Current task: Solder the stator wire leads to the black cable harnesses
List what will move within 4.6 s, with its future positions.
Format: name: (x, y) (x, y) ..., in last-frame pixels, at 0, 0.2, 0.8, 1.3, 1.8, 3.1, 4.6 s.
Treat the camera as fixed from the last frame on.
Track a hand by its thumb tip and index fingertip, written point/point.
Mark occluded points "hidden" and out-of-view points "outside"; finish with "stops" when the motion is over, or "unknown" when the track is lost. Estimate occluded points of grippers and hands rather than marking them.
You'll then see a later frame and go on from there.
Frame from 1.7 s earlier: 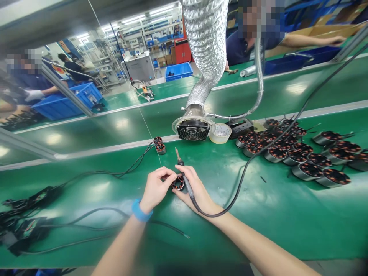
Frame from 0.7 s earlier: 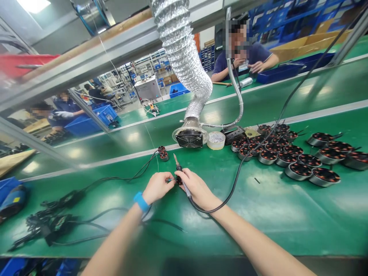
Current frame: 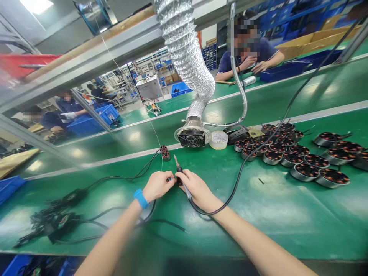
soldering iron: (184, 184) (184, 185) (184, 185) (185, 185) (184, 185) (184, 185) (195, 171)
copper-wound stator: (178, 181) (178, 181) (178, 181) (178, 181) (179, 182) (179, 181) (186, 176)
black cable harness: (98, 223) (98, 223) (99, 222) (100, 222) (99, 222) (101, 222) (104, 217)
right hand: (184, 183)/(175, 177) (183, 183)/(175, 177) (183, 184)/(175, 177) (183, 184)/(175, 177) (184, 184)/(175, 177) (184, 183)/(175, 177) (180, 178)/(183, 165)

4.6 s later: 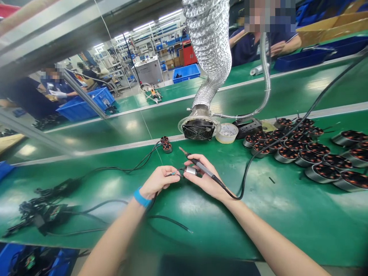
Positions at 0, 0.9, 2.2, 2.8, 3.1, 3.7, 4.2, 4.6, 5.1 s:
soldering iron: (203, 168) (200, 168) (196, 179) (230, 209) (222, 213) (218, 212) (223, 212) (208, 190) (198, 182)
black cable harness: (98, 218) (101, 213) (111, 215) (112, 215) (113, 215) (113, 213) (115, 213) (114, 210) (113, 210)
right hand: (185, 175)/(188, 160) (186, 173)/(187, 160) (192, 178)/(184, 170) (210, 191)/(204, 189) (205, 196)/(198, 193) (201, 195)/(195, 194) (207, 197)/(201, 194) (199, 186)/(196, 175) (189, 182)/(186, 168)

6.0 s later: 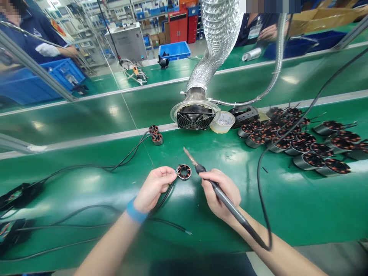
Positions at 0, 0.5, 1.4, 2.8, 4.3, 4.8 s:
soldering iron: (221, 195) (226, 211) (229, 208) (197, 178) (195, 184) (197, 184)
black cable harness: (89, 226) (88, 224) (92, 224) (74, 254) (60, 264) (63, 261)
left hand: (179, 174)/(175, 177) (178, 174)/(174, 177) (179, 173)/(175, 177) (179, 175)/(173, 182) (192, 172)/(183, 179) (188, 171)/(179, 177)
right hand: (204, 180)/(199, 176) (207, 196)/(198, 197) (209, 193)/(201, 192) (191, 178)/(185, 169) (194, 181)/(183, 174) (195, 180)/(184, 172)

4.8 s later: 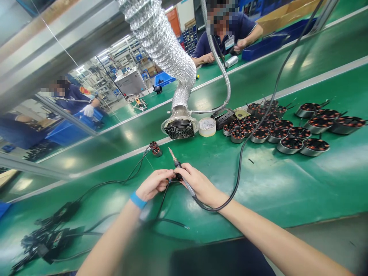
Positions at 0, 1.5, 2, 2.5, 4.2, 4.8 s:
soldering iron: (186, 182) (186, 180) (186, 178) (186, 178) outside (354, 165)
copper-wound stator: (178, 177) (179, 176) (180, 176) (175, 175) (162, 157) (162, 157)
copper-wound stator: (315, 147) (315, 147) (315, 147) (315, 147) (315, 147) (322, 155)
black cable harness: (95, 233) (98, 234) (100, 232) (100, 231) (116, 223) (116, 223)
left hand: (176, 172)/(173, 179) (179, 179)/(175, 187) (179, 179)/(174, 183) (168, 165)/(169, 175) (171, 177)/(168, 176) (202, 172)/(200, 176)
right hand: (185, 179)/(174, 173) (183, 179)/(174, 172) (183, 179)/(175, 173) (177, 183)/(175, 169) (346, 160)/(353, 143) (315, 156)/(342, 142)

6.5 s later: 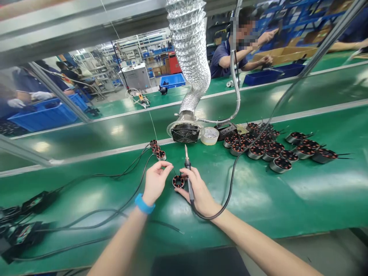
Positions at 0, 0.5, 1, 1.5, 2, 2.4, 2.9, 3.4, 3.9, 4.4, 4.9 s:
left hand: (172, 166)/(172, 166) (174, 167)/(173, 168) (175, 174)/(172, 170) (176, 181)/(174, 191) (182, 165)/(177, 176) (183, 174)/(182, 178) (187, 178)/(185, 182) (174, 213)/(175, 216) (176, 242)/(171, 242) (178, 238)/(174, 239) (171, 187)/(172, 186)

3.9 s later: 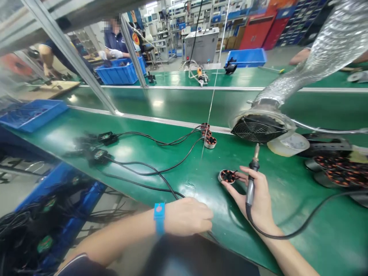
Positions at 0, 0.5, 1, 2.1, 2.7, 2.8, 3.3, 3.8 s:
soldering iron: (252, 182) (246, 181) (252, 181) (265, 179) (265, 181) (264, 180) (259, 183) (253, 190)
copper-wound stator: (228, 177) (228, 177) (231, 174) (234, 175) (235, 175) (234, 175) (236, 174) (233, 173)
black cable harness: (144, 164) (147, 166) (148, 166) stops
left hand: (210, 231)/(202, 227) (213, 229)/(207, 226) (225, 181)/(222, 180) (233, 171)/(229, 173) (235, 173)/(230, 173) (233, 172)/(231, 174) (231, 176)/(227, 178) (230, 181)/(227, 186)
right hand: (225, 180)/(241, 168) (227, 182)/(236, 167) (231, 179)/(241, 165) (241, 172)/(251, 164) (240, 173)/(251, 168) (238, 174)/(250, 168) (230, 179)/(243, 171) (234, 180)/(236, 176)

